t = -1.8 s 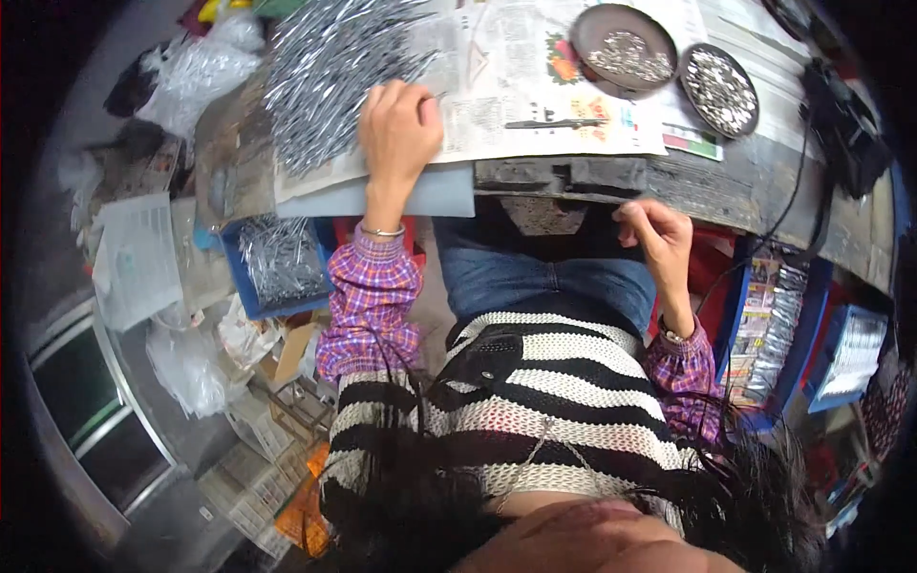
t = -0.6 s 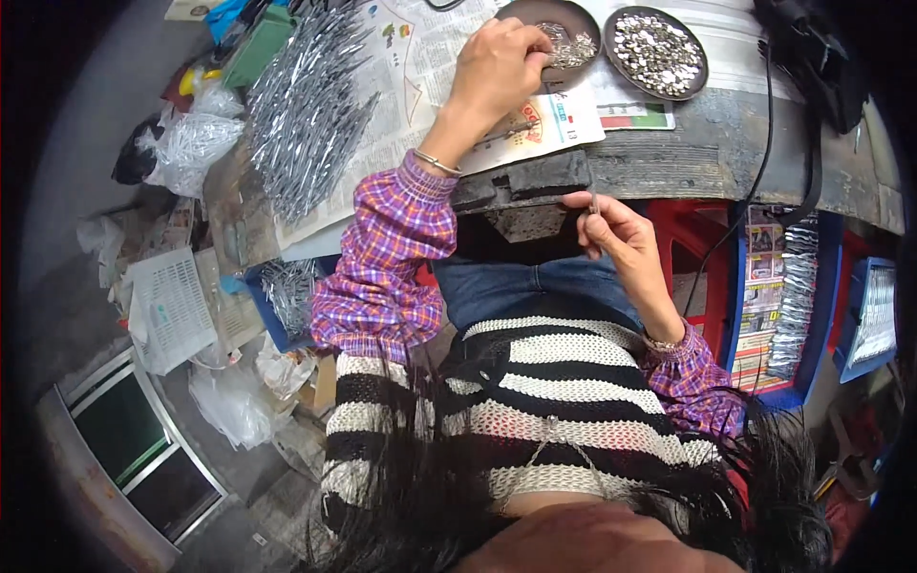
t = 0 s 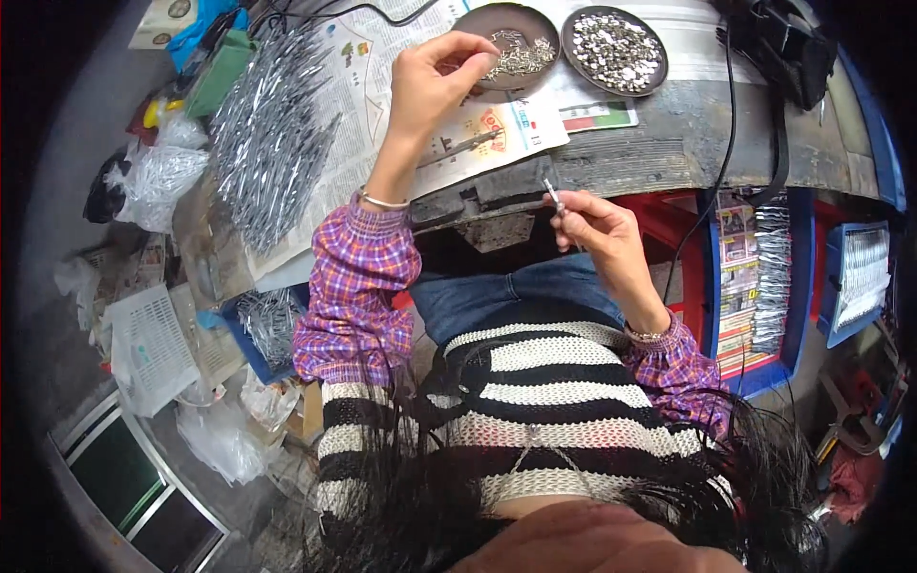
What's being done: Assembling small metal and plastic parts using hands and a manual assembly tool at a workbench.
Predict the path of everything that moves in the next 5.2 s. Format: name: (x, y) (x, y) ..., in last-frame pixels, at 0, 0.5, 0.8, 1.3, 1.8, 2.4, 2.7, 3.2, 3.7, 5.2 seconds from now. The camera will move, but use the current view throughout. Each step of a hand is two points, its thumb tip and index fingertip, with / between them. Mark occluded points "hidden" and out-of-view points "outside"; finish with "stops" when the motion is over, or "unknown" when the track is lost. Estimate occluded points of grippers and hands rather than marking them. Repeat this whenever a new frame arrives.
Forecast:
slim metal tweezer-like piece: (557, 205) (559, 212) (554, 224) (550, 228) (538, 209) (449, 231) (481, 245) (485, 244) (485, 248) (487, 258)
left hand: (489, 62)/(495, 56) (529, 194)/(535, 184) (528, 198)/(533, 186) (520, 195)/(525, 187) (521, 198)/(513, 180) (450, 223)/(455, 217) (456, 223)/(464, 217) (460, 219)/(467, 214) (460, 225)/(465, 220) (477, 237)/(482, 231)
right hand: (565, 218)/(550, 197) (567, 209)/(542, 198) (558, 219)/(539, 201) (552, 223)/(535, 201) (547, 231)/(536, 204) (525, 507)/(488, 516) outside/(306, 568) outside outside (432, 550)/(417, 524)

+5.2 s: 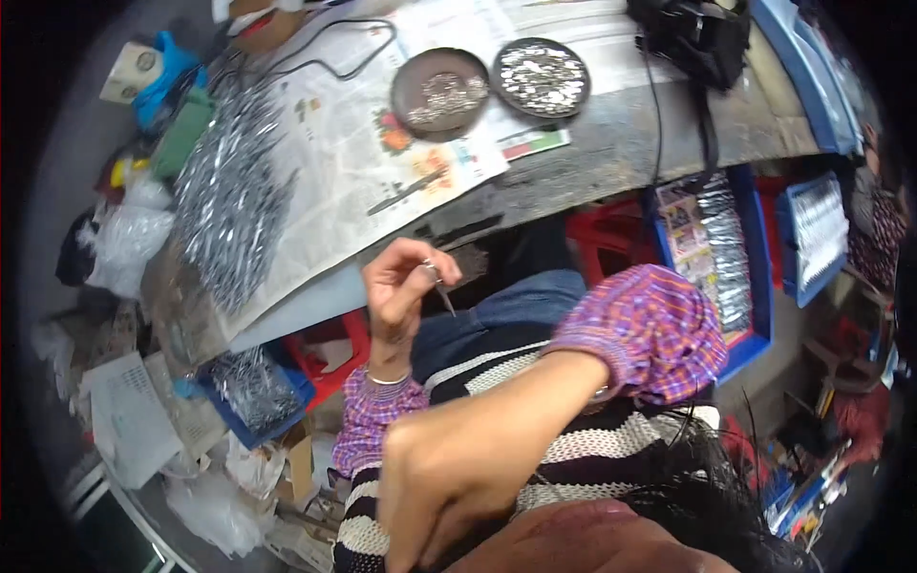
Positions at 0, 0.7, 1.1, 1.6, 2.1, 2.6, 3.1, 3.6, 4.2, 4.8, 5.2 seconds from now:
slim metal tweezer-like piece: (440, 286) (441, 257) (456, 252) (470, 260) (492, 265) (492, 266) (485, 258) (487, 255) (484, 255) (470, 248) (470, 247)
left hand: (427, 269)/(432, 262) (436, 253)/(434, 245) (452, 260)/(449, 245) (468, 270)/(466, 249) (488, 278)/(490, 256) (488, 280)/(490, 260) (482, 271)/(481, 250) (484, 269)/(483, 248) (483, 265)/(485, 245) (462, 263)/(463, 241) (465, 261)/(466, 240)
right hand: (438, 565)/(418, 544) (558, 175)/(548, 204) (555, 174)/(550, 211) (536, 209)/(531, 214) (515, 251)/(522, 210) (522, 252)/(508, 243) (530, 232)/(518, 213) (563, 132)/(551, 115) (559, 120)/(556, 110) (479, 252)/(478, 247) (481, 249)/(479, 245)

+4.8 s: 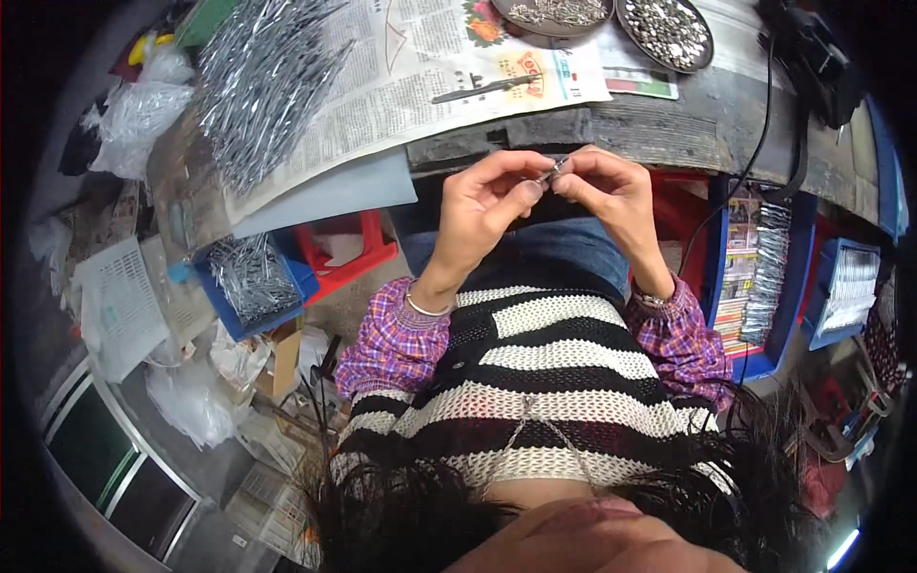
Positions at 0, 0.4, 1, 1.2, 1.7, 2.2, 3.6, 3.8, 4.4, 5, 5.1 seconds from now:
slim metal tweezer-like piece: (550, 175) (549, 174) (553, 176) (552, 175) (545, 171) (545, 173) (552, 174) (550, 178) (542, 174) (356, 194) (344, 197)
left hand: (539, 188)/(546, 165) (543, 187)/(549, 164) (540, 191)/(552, 169) (543, 187)/(552, 168) (541, 183)/(548, 163) (539, 183)/(547, 163) (546, 186)/(555, 166) (546, 186)/(555, 166) (532, 185)/(540, 162) (367, 181)/(361, 185) (348, 191)/(341, 197)
right hand: (559, 182)/(558, 177) (562, 180)/(559, 174) (565, 176)/(564, 171) (563, 176)/(563, 170) (562, 169)/(556, 169) (560, 172)/(555, 172) (583, 159)/(576, 154) (566, 172)/(564, 164) (566, 176)/(561, 183) (556, 182)/(553, 189) (555, 182)/(552, 188)

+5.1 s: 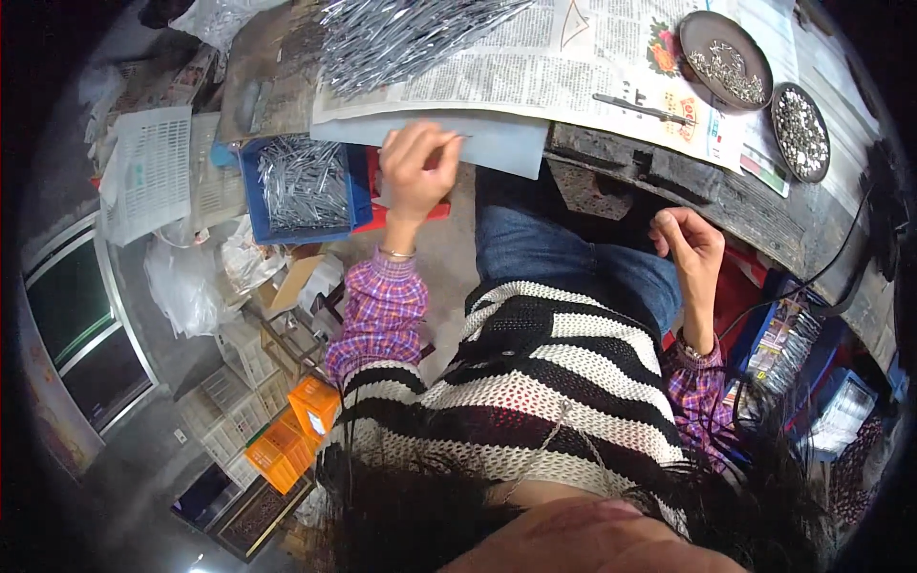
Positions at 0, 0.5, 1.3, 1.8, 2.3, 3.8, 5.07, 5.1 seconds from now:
slim metal tweezer-like piece: (447, 142) (634, 84) (642, 99) stops
slim metal tweezer-like piece: hidden hidden hidden (429, 56) (680, 207) (700, 220) (658, 219) (658, 220)
left hand: (460, 137)/(452, 140) (628, 83)/(628, 79) (436, 63)/(436, 49) (418, 64)/(424, 54) (647, 254)/(669, 258) (695, 94)/(693, 84) (650, 215)/(651, 192) (649, 214)/(651, 192)
right hand: (660, 215)/(653, 219) (653, 224)/(653, 223) (654, 227)/(655, 222) (646, 230)/(645, 223) (690, 204)/(661, 193) (702, 226)/(696, 200) (656, 246)/(661, 219) (658, 245)/(664, 219)

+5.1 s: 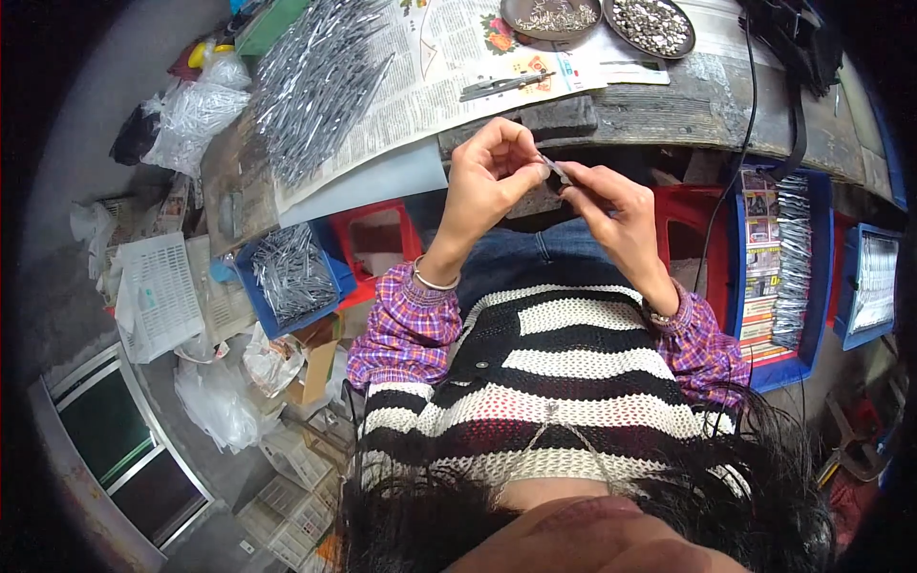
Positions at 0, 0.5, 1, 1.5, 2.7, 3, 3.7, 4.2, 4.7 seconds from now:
slim metal tweezer-like piece: (556, 172) (557, 175) (461, 136) (452, 145) (512, 154) (518, 157) (530, 158) (521, 168) (532, 161)
left hand: (544, 171)/(533, 151) (543, 165)/(543, 146) (442, 123)/(456, 116) (433, 131)/(447, 124) (507, 162)/(504, 145) (512, 165)/(511, 149) (527, 172)/(528, 152) stops
right hand: (569, 194)/(563, 169) (565, 191)/(551, 178) (568, 193)/(579, 185) (581, 190)/(584, 179) (654, 134)/(644, 163) (631, 158)/(643, 132) (677, 75)/(665, 52) (676, 68)/(672, 49) (676, 70)/(674, 54)

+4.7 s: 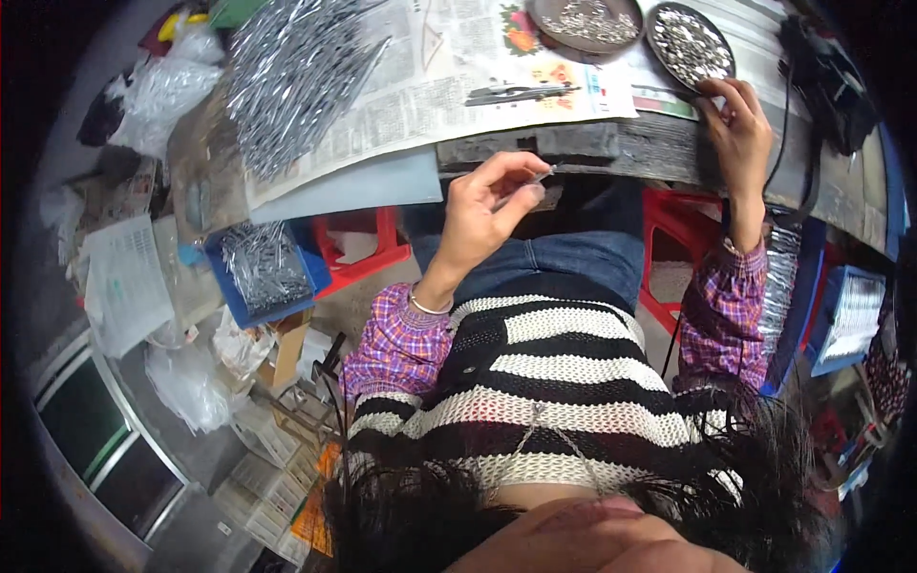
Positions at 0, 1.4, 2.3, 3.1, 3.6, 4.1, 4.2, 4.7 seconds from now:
slim metal tweezer-like piece: (539, 179) (562, 185) (561, 182) (560, 183) (561, 184) (563, 184) stops
left hand: (536, 192)/(540, 169) (550, 197)/(559, 175) (552, 193)/(560, 174) (555, 194)/(560, 173) (555, 194)/(560, 175) stops
right hand: (705, 100)/(707, 84) (575, 183)/(583, 166) (574, 177)/(563, 175) (569, 183)/(559, 181) (579, 173)/(572, 168) (577, 178)/(577, 169) (590, 169)/(588, 163) (577, 187)/(581, 183)

